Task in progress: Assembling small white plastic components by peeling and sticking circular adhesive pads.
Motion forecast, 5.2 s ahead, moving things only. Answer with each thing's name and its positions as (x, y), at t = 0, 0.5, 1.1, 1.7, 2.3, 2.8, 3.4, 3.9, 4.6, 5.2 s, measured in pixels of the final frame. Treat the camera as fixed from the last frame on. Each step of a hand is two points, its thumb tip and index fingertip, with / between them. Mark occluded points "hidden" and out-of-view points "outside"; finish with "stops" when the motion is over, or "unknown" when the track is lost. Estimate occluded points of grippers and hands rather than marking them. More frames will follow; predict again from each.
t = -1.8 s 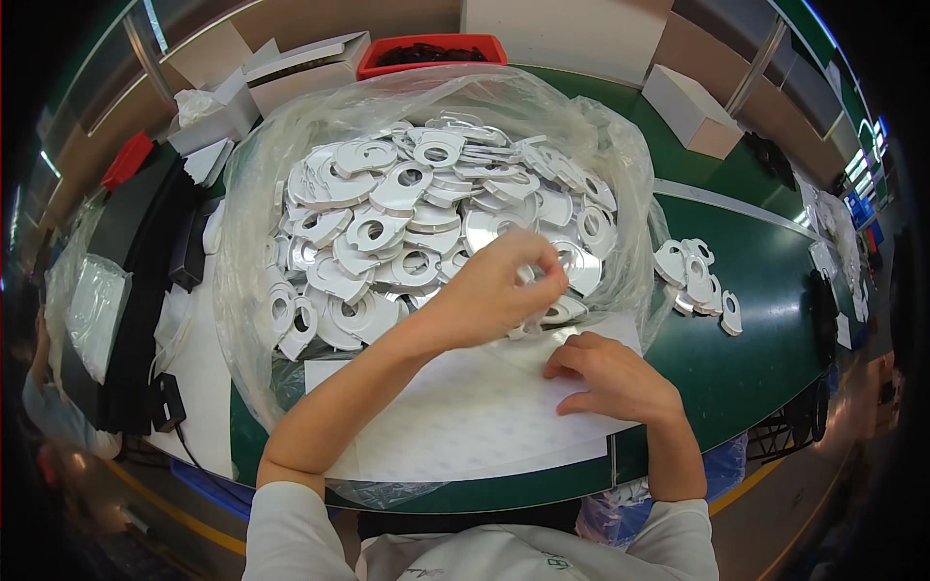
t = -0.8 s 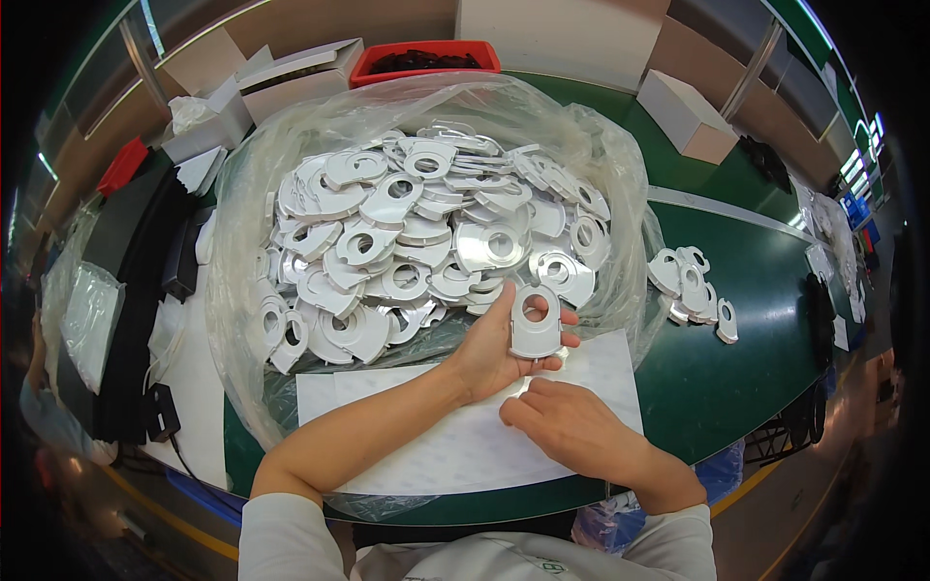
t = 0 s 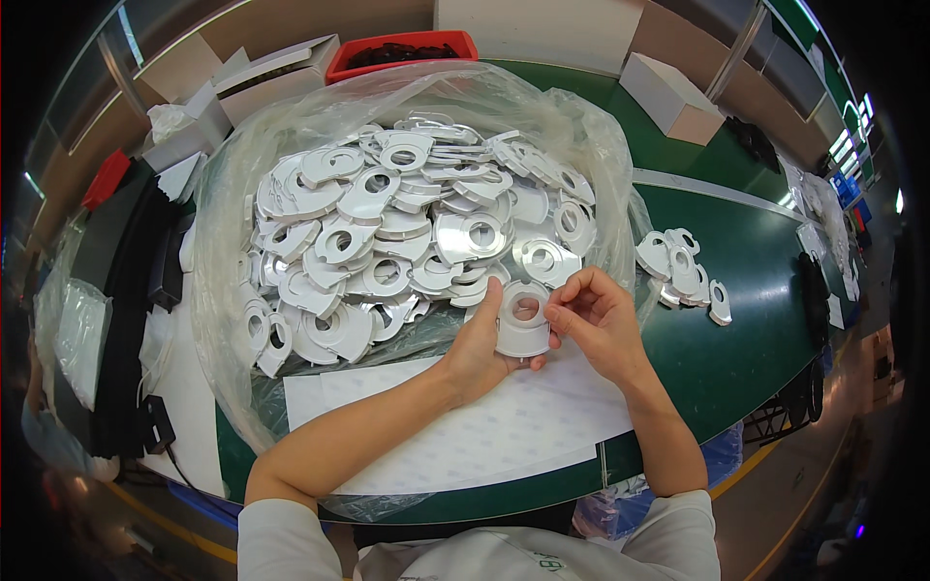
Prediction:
white plastic component with round hole: (523, 320) (523, 320) (523, 323) (529, 321) (544, 330) (554, 316) hidden hidden hidden hidden
clear circular adhesive pad: (526, 306) (525, 307) (522, 307) (529, 309) (547, 321) (556, 304) hidden hidden hidden hidden
left hand: (490, 275)/(545, 305) (492, 275)/(544, 306) (516, 290)/(546, 312) (540, 310)/(544, 297) (559, 367)/(559, 306) (568, 356)/(560, 301) (507, 342)/(506, 325) (524, 281)/(515, 270) (503, 280)/(550, 292) (490, 274)/(546, 292)
right hand: (550, 311)/(564, 303) (548, 311)/(562, 303) (549, 319)/(558, 313) (559, 305)/(552, 301) (541, 327)/(578, 323) (578, 296)/(576, 296) (626, 278)/(631, 267) (516, 443)/(519, 423) (516, 447)/(521, 429) (527, 452)/(526, 444)

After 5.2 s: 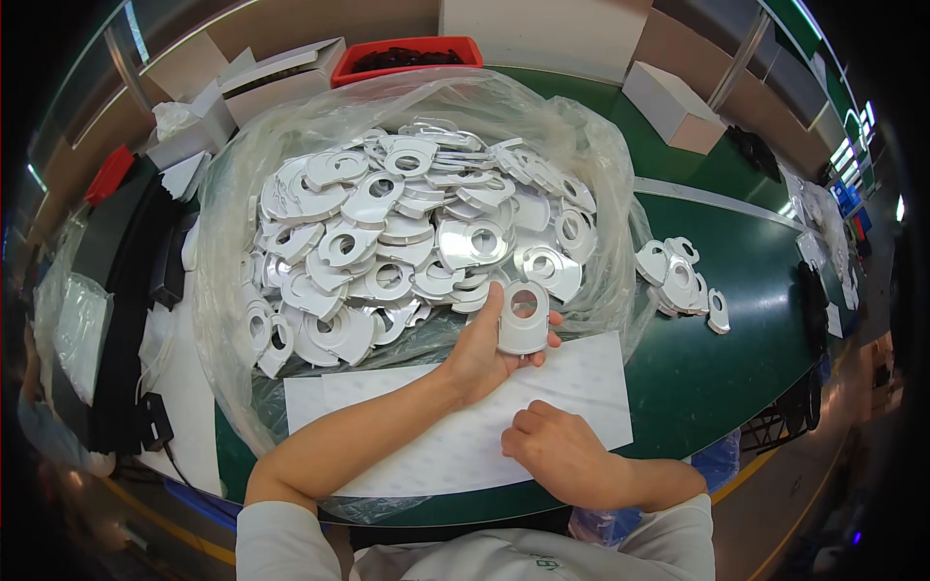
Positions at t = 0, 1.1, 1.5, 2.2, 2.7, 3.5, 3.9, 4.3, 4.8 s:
white plastic component with round hole: (523, 318) (525, 322) (525, 322) (523, 324) (536, 332) (544, 331) (663, 254) (652, 261) hidden
white plastic component with round hole: hidden hidden hidden (495, 321) (495, 321) (495, 321) (495, 321) (501, 308) (501, 289)
white backing sheet of adhesive pads: (480, 421) (478, 425) (478, 425) (478, 425) (478, 425) (478, 425) (478, 425) (478, 425) (509, 418)
clear circular adhesive pad: hidden (528, 310) (527, 309) (522, 309) (537, 319) (545, 326) (673, 247) hidden hidden
left hand: (492, 280)/(547, 299) (493, 283)/(548, 309) (493, 284)/(543, 308) (529, 316)/(536, 311) (546, 331)/(555, 319) (559, 372)/(562, 338) (533, 297)/(527, 273) (486, 351)/(476, 343) (507, 229)/(509, 292)
right hand: (526, 457)/(525, 450) (551, 306)/(546, 313) (550, 306)/(546, 311) (546, 311)/(546, 306) (561, 311)/(555, 303) (566, 329)/(574, 318) (687, 251)/(684, 252) (538, 359)/(543, 348) (534, 403)/(541, 357)

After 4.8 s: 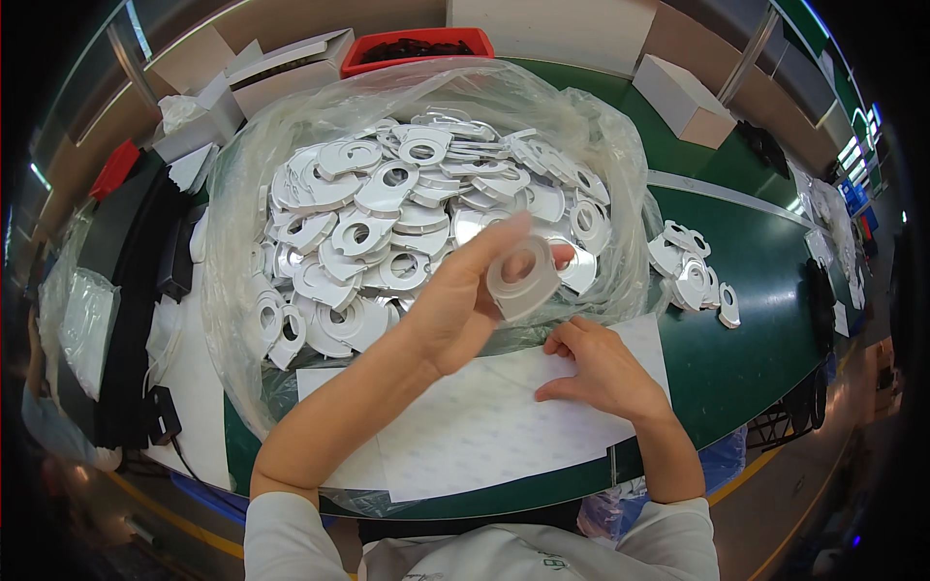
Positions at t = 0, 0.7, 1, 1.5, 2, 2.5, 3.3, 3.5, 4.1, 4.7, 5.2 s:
white plastic component with round hole: (522, 277) (527, 294) (531, 307) (534, 311) (534, 312) (536, 314) (536, 312) (535, 312) (551, 323) (550, 330) (689, 247)
clear circular adhesive pad: hidden hidden (567, 321) (565, 301) (538, 299) (537, 299) (535, 298) (532, 298) (549, 313) (554, 317) (697, 240)
left hand: (525, 218)/(527, 282) (488, 262)/(546, 274) (490, 266)/(551, 286) (522, 278)/(556, 301) (499, 270)/(547, 305) (501, 272)/(550, 310) (531, 287)/(553, 308) (539, 302)/(548, 300) (564, 322)/(564, 295) (518, 270)/(562, 290) (560, 296)/(560, 265)
right hand: (546, 394)/(554, 348) (550, 408)/(540, 379) (583, 326)/(596, 308) (582, 296)/(591, 284) (561, 306)/(570, 294) (560, 306)/(571, 295) (555, 309)/(566, 303) (559, 313)/(568, 303) (575, 302)/(572, 303) (562, 329)/(583, 317) (715, 247)/(715, 242)

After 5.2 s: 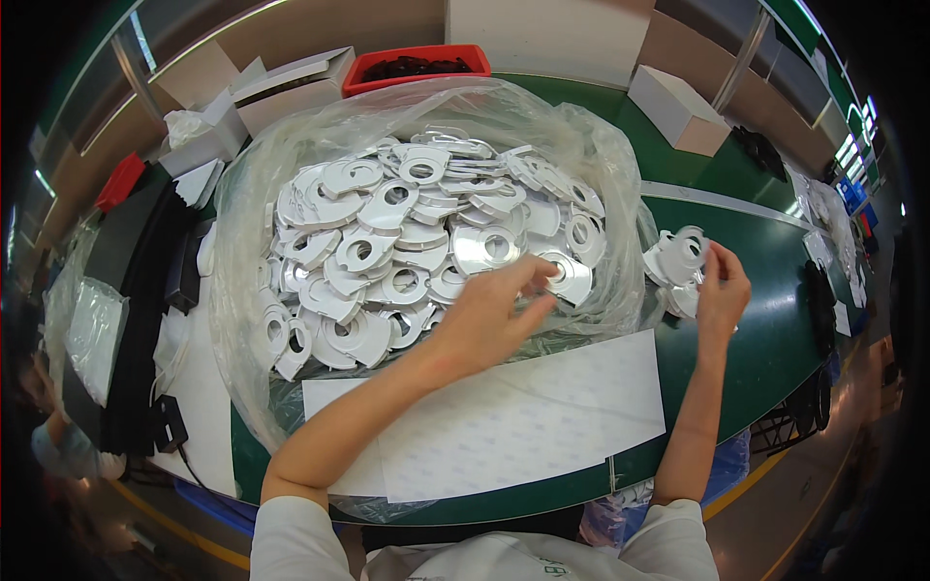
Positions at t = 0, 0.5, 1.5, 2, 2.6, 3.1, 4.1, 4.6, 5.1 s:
white plastic component with round hole: (487, 245) (486, 245) (530, 320) (535, 326) (533, 327) (533, 328) (530, 328) (542, 336) (555, 341)
clear circular adhesive pad: hidden hidden hidden (548, 311) (534, 314) (532, 314) (529, 313) (543, 324) (558, 333)
left hand: (554, 308)/(554, 277) (481, 270)/(481, 243) (498, 282)/(552, 307) (500, 284)/(557, 312) (500, 286)/(553, 320) (498, 286)/(553, 320) (535, 322)/(542, 314) (551, 332)/(560, 314) (568, 372)/(571, 318)
right hand: (708, 253)/(708, 248) (518, 431)/(513, 407) (534, 450)/(523, 438) (577, 306)/(589, 295) (556, 318)/(568, 308) unknown

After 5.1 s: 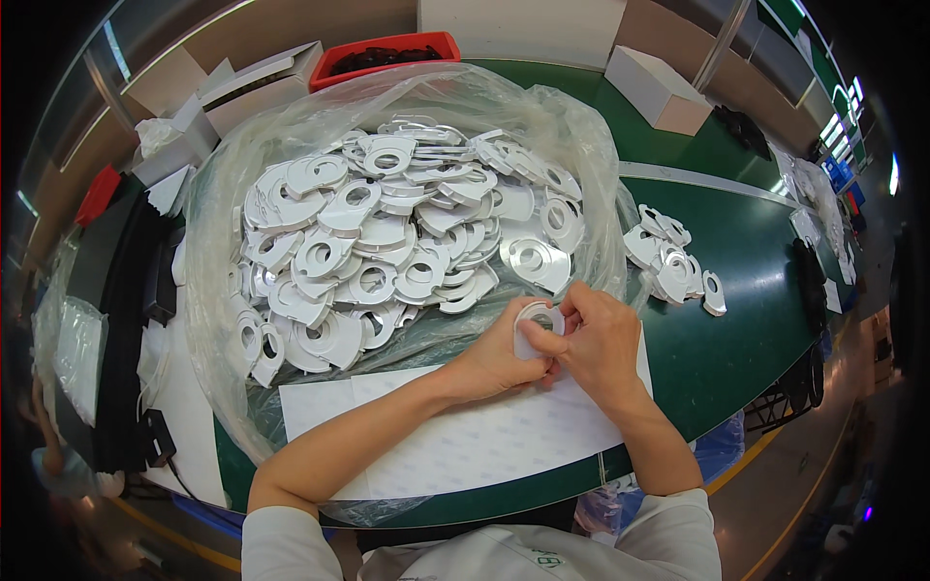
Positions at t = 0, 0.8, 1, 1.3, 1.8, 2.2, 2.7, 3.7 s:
white plastic component with round hole: (538, 331) (674, 232) hidden hidden hidden hidden hidden hidden
white plastic component with round hole: hidden hidden (422, 251) (455, 260) (518, 311) (516, 307) (521, 315) (517, 317)
white backing sheet of adhesive pads: (506, 415) (506, 415) (506, 415) (499, 402) (502, 384) stops
clear circular adhesive pad: (541, 322) (682, 227) hidden hidden hidden hidden hidden hidden
clear circular adhesive pad: hidden hidden hidden hidden hidden hidden (544, 300) (521, 304)
left hand: (551, 364)/(553, 308) (463, 288)/(443, 266) (437, 293)/(417, 298) (468, 256)/(442, 261) (481, 272)/(534, 295) (481, 278)/(528, 293) (487, 279)/(540, 305) (484, 280)/(535, 310)
right hand: (539, 323)/(570, 317) (701, 239)/(704, 232) (586, 297)/(588, 281) (518, 447)/(508, 417) (516, 424)/(511, 405) (519, 427)/(521, 418) (565, 307)/(570, 311) (545, 306)/(545, 308)

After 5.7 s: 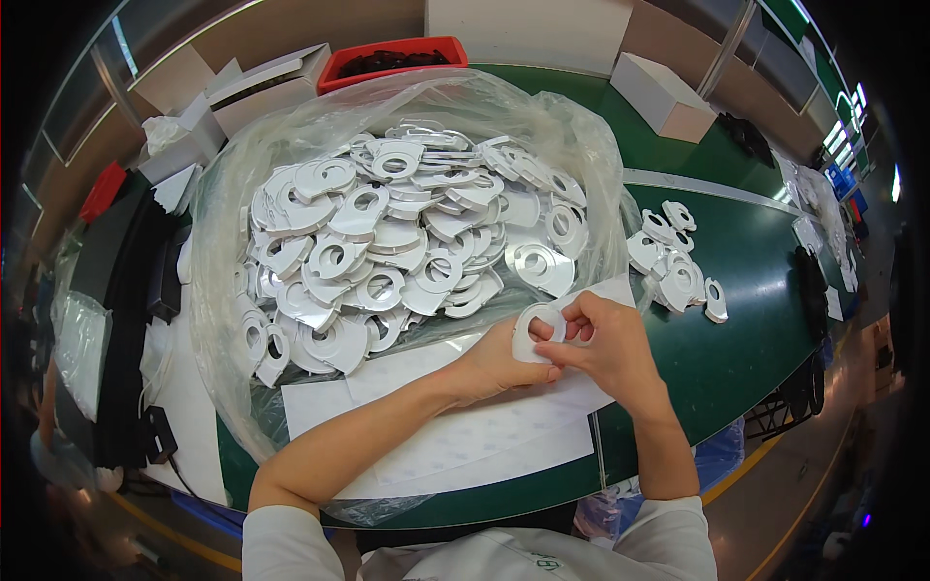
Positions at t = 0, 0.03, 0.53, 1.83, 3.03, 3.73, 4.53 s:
white plastic component with round hole: (539, 333) (539, 332) (659, 228) hidden hidden hidden hidden
white backing sheet of adhesive pads: (503, 392) (503, 392) (503, 392) (537, 405) (541, 406) (541, 405) (536, 410)
clear circular adhesive pad: (542, 327) (542, 327) (668, 221) hidden hidden hidden hidden
left hand: (563, 372)/(559, 342) (562, 373)/(558, 342) (535, 327)/(522, 288) (465, 282)/(515, 299) (467, 280)/(525, 290) (476, 282)/(531, 296) (511, 295)/(516, 292)
right hand: (551, 334)/(572, 329) (552, 337)/(572, 331) (685, 239)/(680, 238) (541, 382)/(542, 352) (550, 366)/(554, 357) (563, 393)/(557, 384) (577, 360)/(580, 351)

